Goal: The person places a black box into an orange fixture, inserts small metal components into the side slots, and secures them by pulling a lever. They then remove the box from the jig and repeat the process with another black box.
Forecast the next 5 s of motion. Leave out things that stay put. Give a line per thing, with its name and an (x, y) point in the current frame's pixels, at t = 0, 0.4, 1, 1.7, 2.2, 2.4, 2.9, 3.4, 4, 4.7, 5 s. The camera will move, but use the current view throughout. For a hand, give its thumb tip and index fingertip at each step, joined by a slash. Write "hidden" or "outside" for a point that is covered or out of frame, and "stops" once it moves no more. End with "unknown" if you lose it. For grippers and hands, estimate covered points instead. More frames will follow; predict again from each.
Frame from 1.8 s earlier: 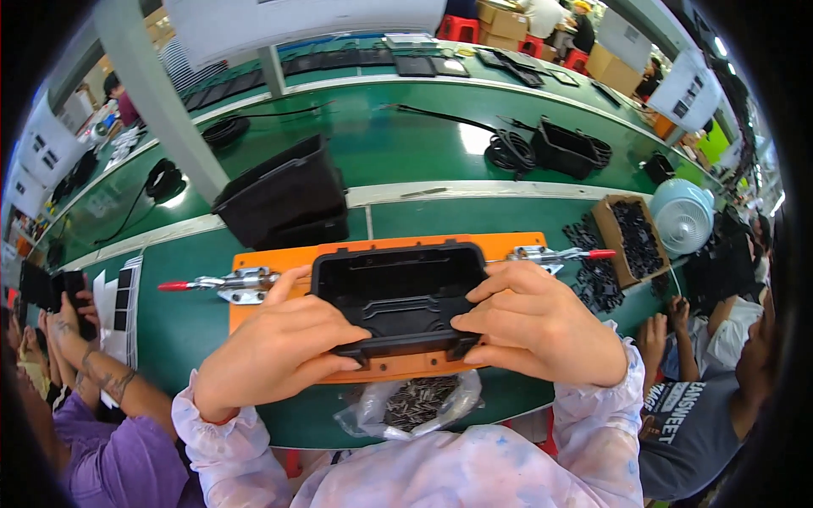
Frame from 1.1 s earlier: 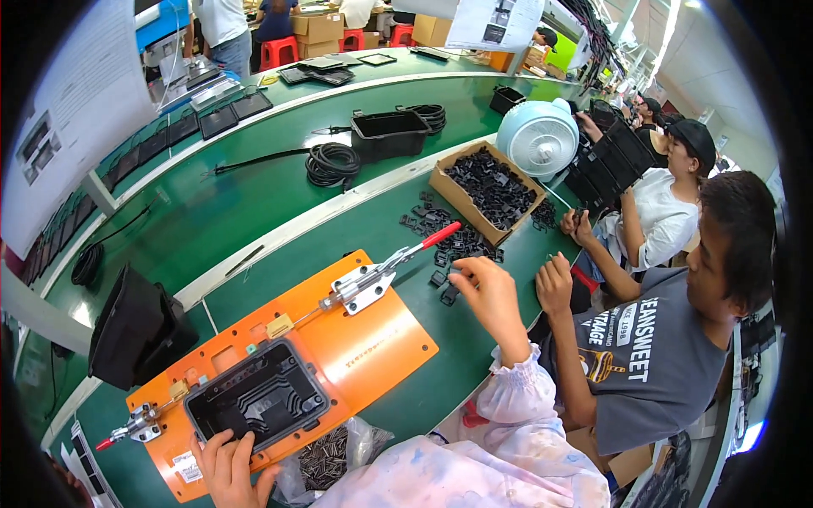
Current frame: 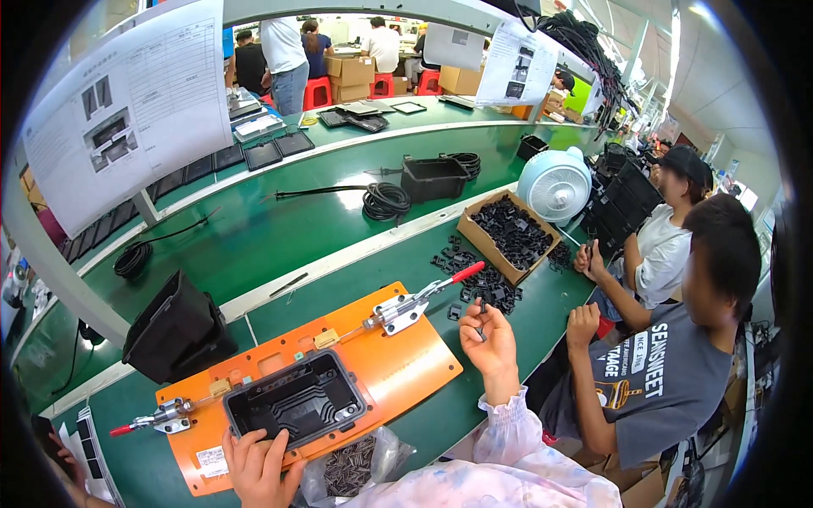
small black latch clip: (481, 306) (377, 293) (244, 360) (232, 369) (226, 381) stops
small black latch clip: (481, 334) (414, 316) (276, 335) (261, 350) (260, 363) (259, 360) (259, 360) (265, 344) (299, 323) (318, 343) (311, 340)
left hand: (298, 462)/(280, 438) (287, 463)/(268, 433) (246, 416)/(236, 388) (248, 420)/(235, 389) (248, 424)/(231, 391) (248, 424)/(231, 394) (254, 426)/(237, 400) (256, 425)/(241, 392) (250, 424)/(248, 399) (257, 435)/(245, 397) (256, 435)/(243, 398)
right hand: (486, 303)/(477, 302) (391, 275)/(373, 295) (244, 353)/(246, 355) (239, 363)/(232, 356) (241, 386)/(232, 376) (241, 383)/(233, 374) (238, 380)/(237, 374) (245, 358)/(237, 352) (303, 319)/(285, 304) (330, 336)/(312, 332) (321, 338)/(305, 335)

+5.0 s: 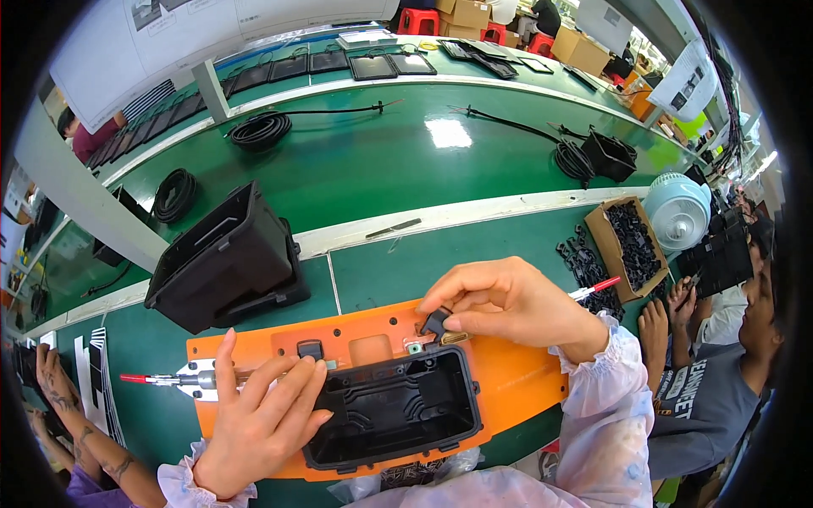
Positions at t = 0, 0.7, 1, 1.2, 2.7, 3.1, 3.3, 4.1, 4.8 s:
right hand: (450, 323)/(429, 314) (434, 342)/(414, 335) (434, 342)/(416, 327) (442, 349)/(428, 333) (453, 368)/(436, 338) (452, 364)/(438, 330) (453, 375)/(433, 345) (455, 366)/(436, 340) (442, 438)/(431, 419)

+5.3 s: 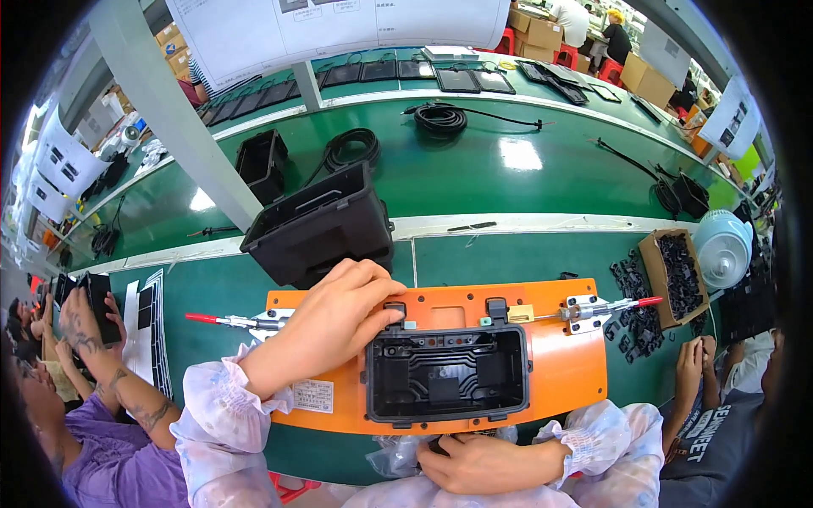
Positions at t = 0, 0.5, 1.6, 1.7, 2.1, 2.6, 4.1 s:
left hand: (393, 319)/(398, 291) (392, 324)/(396, 299) (384, 307)/(393, 282) (380, 334)/(394, 310) (383, 361)/(404, 331) (371, 363)/(387, 339) (436, 354)/(454, 320)
right hand: (450, 471)/(448, 459) (454, 467)/(452, 457) (457, 469)/(458, 460) (457, 468)/(458, 459) (478, 472)/(464, 466) (536, 339)/(524, 312) (645, 287)/(653, 267)

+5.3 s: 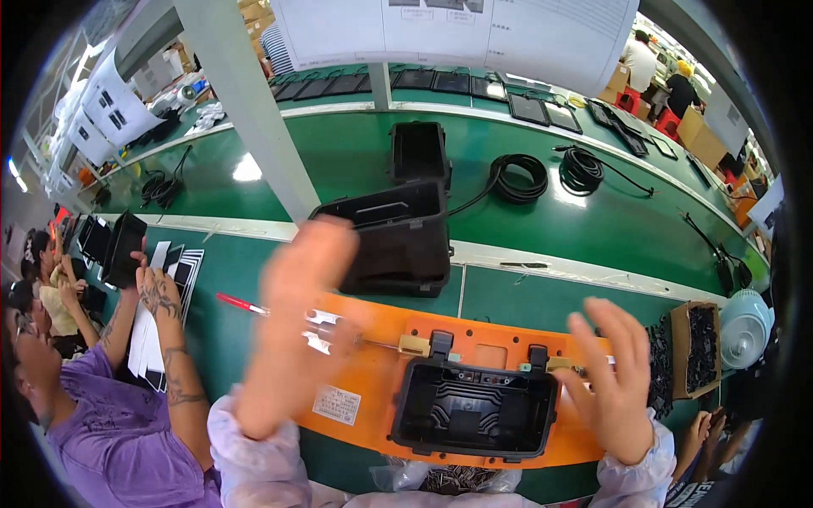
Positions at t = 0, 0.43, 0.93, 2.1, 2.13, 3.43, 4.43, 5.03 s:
black plastic box: (475, 409) (475, 409) (475, 409) (475, 409) (475, 409) (458, 402) (672, 270) (584, 215)
black plastic box: (419, 152) (419, 152) (419, 152) (419, 152) (419, 152) (490, 156) (582, 227) (502, 431)
red-handled toggle clamp lever: (243, 305) (229, 313) (268, 319) (334, 336) (334, 337) (219, 340) stops
left hand: (356, 334)/(341, 268) (188, 288)/(209, 273) (243, 306)/(263, 274) (351, 332)/(350, 320) (351, 332)/(350, 320) (496, 219)/(491, 193) (458, 241)/(459, 201) (371, 456)/(380, 458)
right hand: (560, 364)/(571, 315) (453, 401)/(435, 367) (456, 390)/(435, 366) (447, 383)/(427, 361) (447, 384)/(426, 361) (444, 463)/(449, 424) (668, 300)/(671, 286) (592, 234)/(592, 224)

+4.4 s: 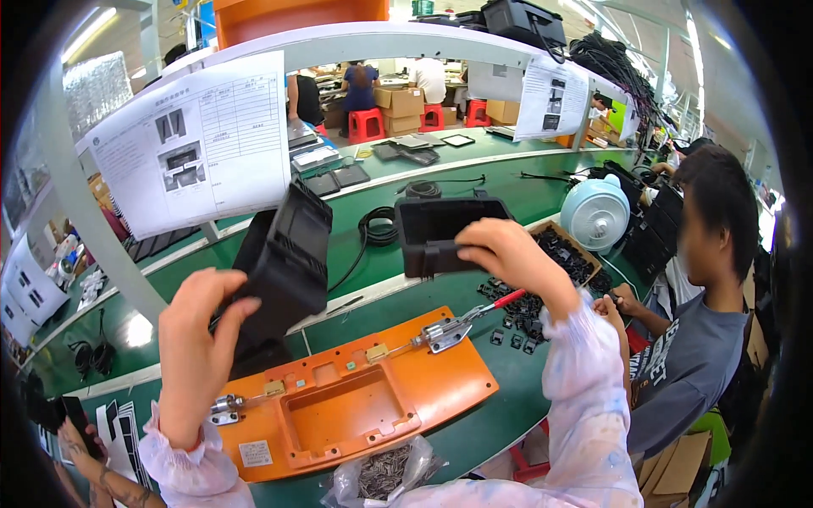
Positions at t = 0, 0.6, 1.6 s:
black plastic box: (452, 235) (403, 240) (387, 252)
black plastic box: (282, 263) (301, 380) (333, 390)
left hand: (243, 300)/(233, 281) (271, 447)/(268, 439) (280, 439)/(290, 424)
right hand: (463, 256)/(460, 246) (417, 250)/(414, 242) (393, 407)/(394, 386)

